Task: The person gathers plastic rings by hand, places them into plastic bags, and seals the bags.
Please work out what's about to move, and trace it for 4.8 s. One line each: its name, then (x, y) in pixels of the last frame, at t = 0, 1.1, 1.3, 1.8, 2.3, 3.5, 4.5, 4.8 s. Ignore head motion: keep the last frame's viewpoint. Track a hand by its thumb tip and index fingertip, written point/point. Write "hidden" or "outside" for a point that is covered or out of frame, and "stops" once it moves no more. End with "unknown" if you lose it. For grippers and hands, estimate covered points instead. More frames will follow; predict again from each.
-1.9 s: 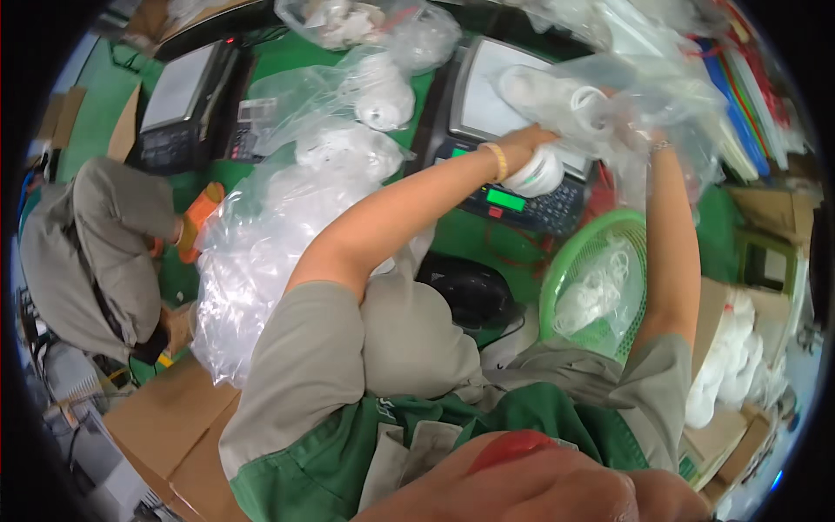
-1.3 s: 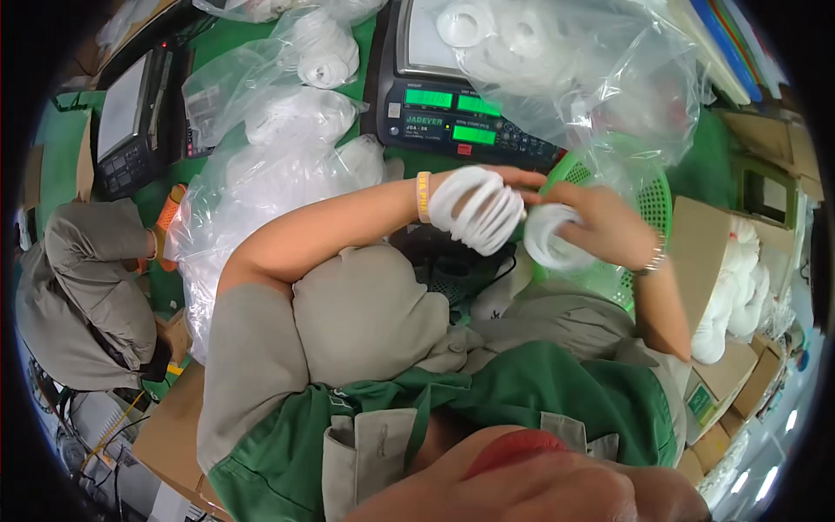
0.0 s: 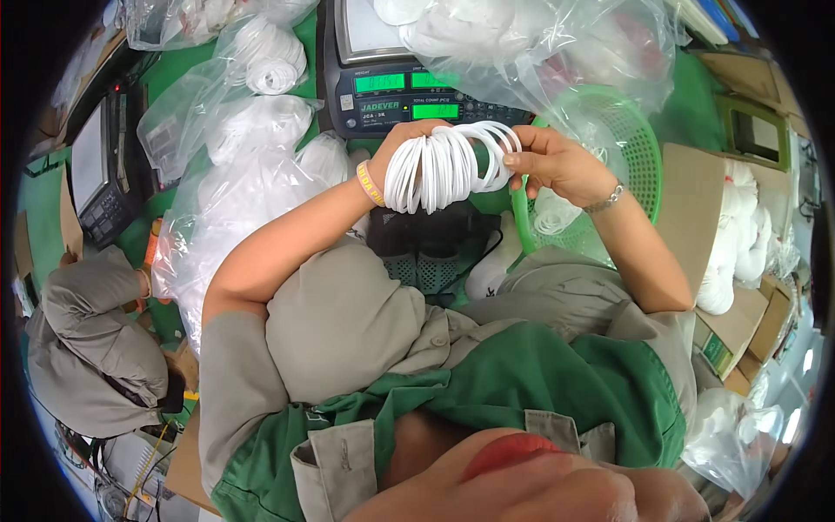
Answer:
large bunch of white plastic rings: (431, 170) (414, 151) (398, 149) (415, 156) (436, 209) (421, 228) (159, 175) (217, 236)
small bunch of white plastic rings: (494, 154) (484, 132) (479, 126) (509, 106) (622, 113) hidden hidden hidden
large clear bag of stacked white rings: (528, 46) (528, 46) (528, 46) (528, 46) (528, 46) (528, 46) (216, 119) (207, 127)
left hand: (448, 144)/(462, 144) (452, 118)/(460, 120) (450, 116)/(452, 117) (444, 128)/(451, 114) (458, 196)/(469, 188) (438, 215)/(444, 210) (165, 155)/(162, 136) (190, 221)/(195, 187)
right hand: (504, 156)/(505, 162) (510, 125)/(505, 135) (515, 124)/(509, 132) (539, 111)/(535, 121) (661, 103)/(669, 114) (733, 101)/(721, 79) (486, 213)/(457, 177) (423, 282)/(388, 161)

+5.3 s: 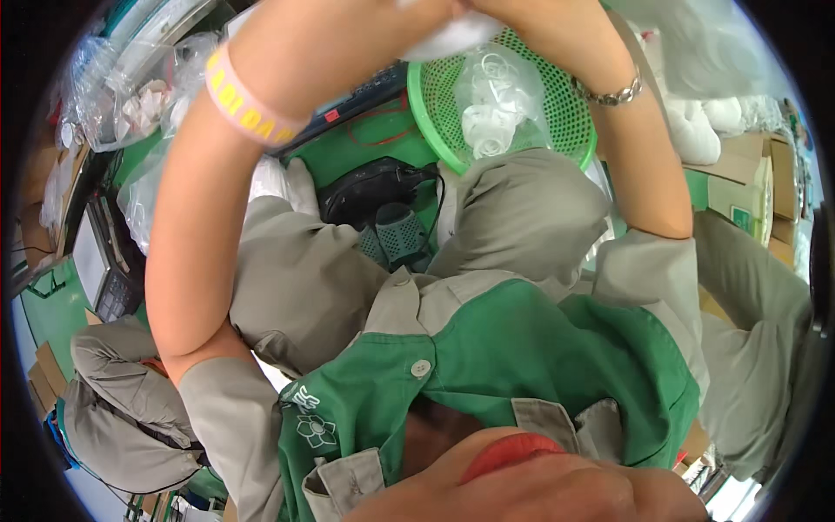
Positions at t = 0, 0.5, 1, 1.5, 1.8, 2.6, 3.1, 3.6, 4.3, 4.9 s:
large bunch of white plastic rings: (454, 31) (554, 136) (557, 111) (589, 12) (461, 114) (476, 35) (391, 140) outside hidden hidden
clear bag with loose and stacked white rings: (498, 104) (498, 104) (498, 104) (388, 93) (332, 119) (294, 111) (297, 94) (366, 116) (335, 100) (395, 159)
left hand: outside (424, 287)/(456, 226) (430, 152)/(434, 100) (341, 19)/(370, 12) (220, 45)/(251, 36) (214, 67)/(226, 55) (208, 68)/(218, 55) (252, 116)/(269, 108) (244, 109)/(259, 39) (309, 200)/(322, 182)
right hand: (475, 2)/outside (555, 140)/(553, 125) (568, 110)/(552, 78) (569, 15)/outside (472, 110)/(439, 98) (485, 38)/(462, 17) (405, 136)/(352, 107) (421, 11)/outside (395, 86)/(385, 56) (442, 134)/(395, 74)

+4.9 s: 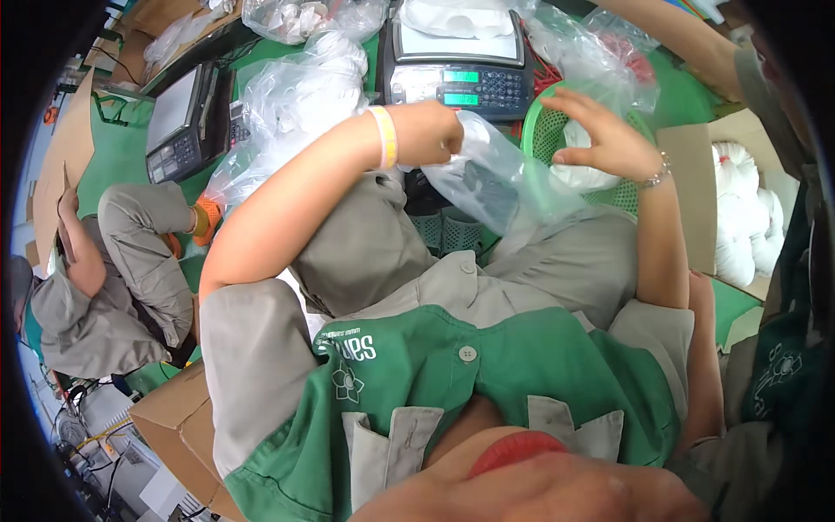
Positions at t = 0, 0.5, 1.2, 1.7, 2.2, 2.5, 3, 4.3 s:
clear bag with loose and stacked white rings: (492, 176) (485, 187) (479, 186) (478, 186) (479, 187) (479, 186) (483, 173) (453, 168)
left hand: (437, 154)/(451, 149) (428, 202)/(452, 192) (417, 181)/(442, 173) (414, 180)/(438, 169) (411, 176)/(436, 168) (410, 171)/(436, 174) (433, 134)/(458, 107) (412, 113)/(415, 103)
right hand: (559, 158)/(544, 100) (546, 216)/(540, 169) (536, 209)/(518, 148) (533, 203)/(511, 149) (534, 204)/(510, 148) (532, 207)/(512, 150) (525, 198)/(501, 150) (487, 240)/(487, 170)

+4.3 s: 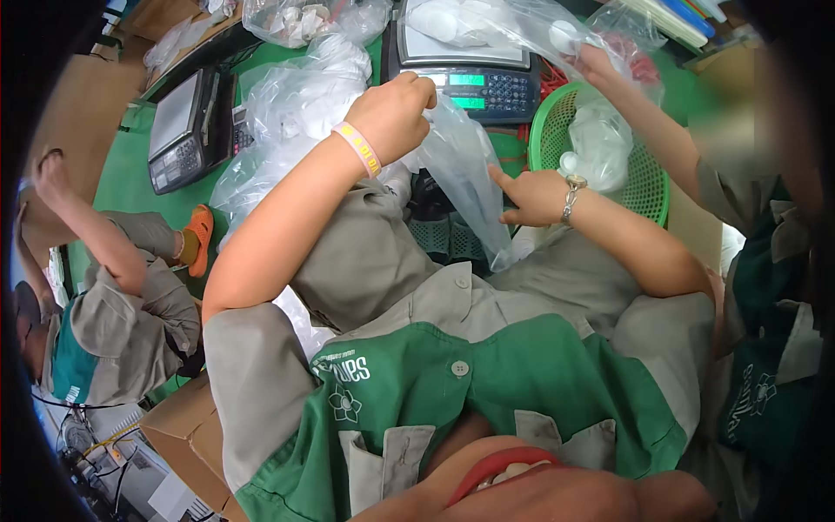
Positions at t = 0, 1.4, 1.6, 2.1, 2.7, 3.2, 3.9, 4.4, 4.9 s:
clear bag with loose and stacked white rings: (461, 170) (469, 188) (472, 188) (473, 185) stops
left hand: (420, 115)/(422, 105) (407, 149)/(432, 147) (408, 148)/(433, 146) (406, 147)/(430, 144) (404, 149)/(428, 144) (404, 147)/(430, 143) (403, 143)/(434, 141) (406, 144)/(435, 141) (449, 153)/(441, 136)
right hand: (495, 242)/(494, 172) (506, 219)/(524, 215) (506, 216)/(523, 211) (509, 212)/(526, 207) (508, 210)/(527, 206) (508, 209)/(526, 205) (506, 204)/(524, 199) (508, 204)/(525, 200) (507, 197)/(528, 194)

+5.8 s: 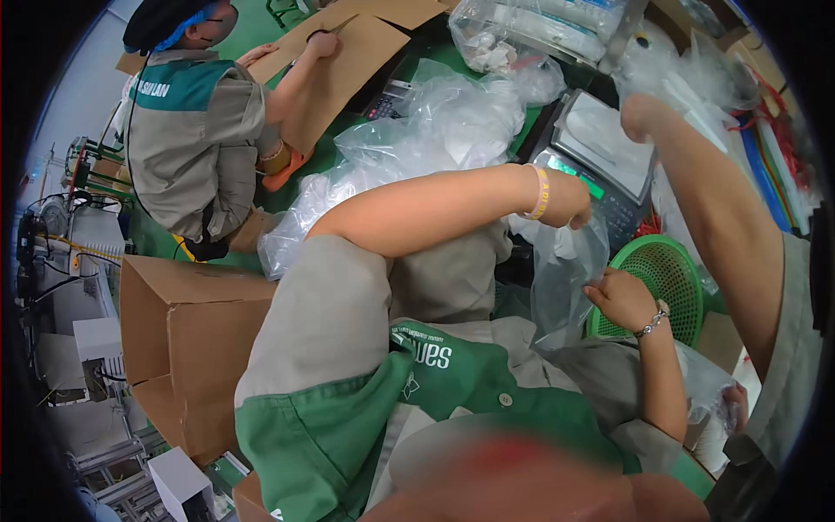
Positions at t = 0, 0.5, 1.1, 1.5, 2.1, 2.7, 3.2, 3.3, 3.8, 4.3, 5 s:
clear bag with loose and stacked white rings: (568, 264) (560, 266) (550, 278) (549, 275) (551, 274) (553, 276) (548, 255) (565, 245) (605, 220) stops
left hand: (556, 217)/(569, 227) (561, 219)/(557, 209) (527, 251)/(530, 255) (530, 248)/(531, 249) (532, 253)/(531, 244) (529, 243)/(528, 238) (518, 141)/(530, 128) (378, 99)/(386, 90) (317, 264)/(300, 239) (314, 184)/(312, 180) (387, 204)/(386, 177)
right hand: (587, 292)/(597, 298) (587, 291)/(592, 295) (565, 311)/(578, 320) (568, 309)/(574, 309) (572, 302)/(586, 308) (570, 302)/(577, 305) (606, 263)/(609, 266) (636, 241)/(631, 236) (694, 179)/(675, 173) (700, 190)/(677, 186) (693, 195)/(671, 198)

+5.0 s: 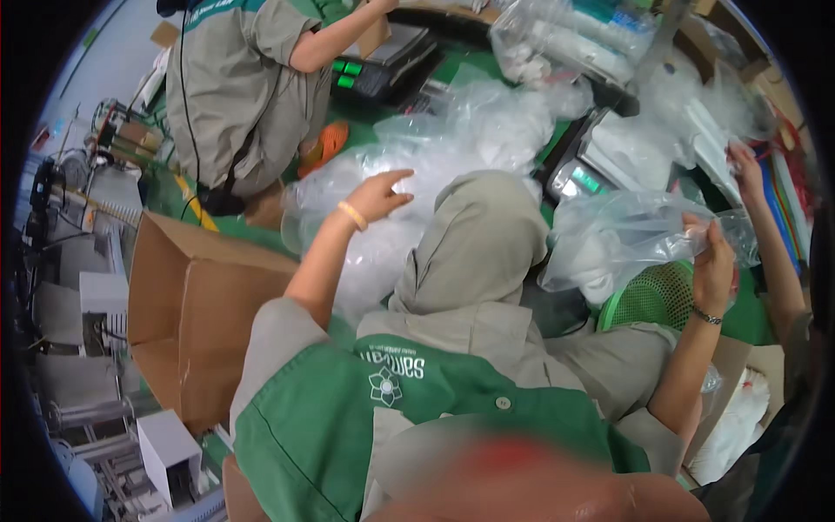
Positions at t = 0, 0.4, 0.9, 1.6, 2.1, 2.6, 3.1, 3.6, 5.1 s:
clear bag with loose and stacked white rings: (626, 241) (622, 247) (597, 278) (596, 278) (599, 286) (602, 284) (606, 280) (611, 321) (585, 331)
left hand: (407, 202)/(410, 174) (547, 171)/(567, 149) (559, 236)/(584, 242) (539, 242)/(549, 250) (535, 264)/(543, 261) (536, 261)/(538, 258) (546, 254)/(555, 255) (559, 267)/(564, 266) (547, 273)/(547, 265)
right hand: (716, 223)/(693, 223) (713, 236)/(689, 231) (650, 326)/(641, 321) (629, 345)/(631, 346) (646, 350)/(645, 350) (648, 341)/(640, 336) (669, 320)/(657, 320) (710, 354)/(695, 356) unknown

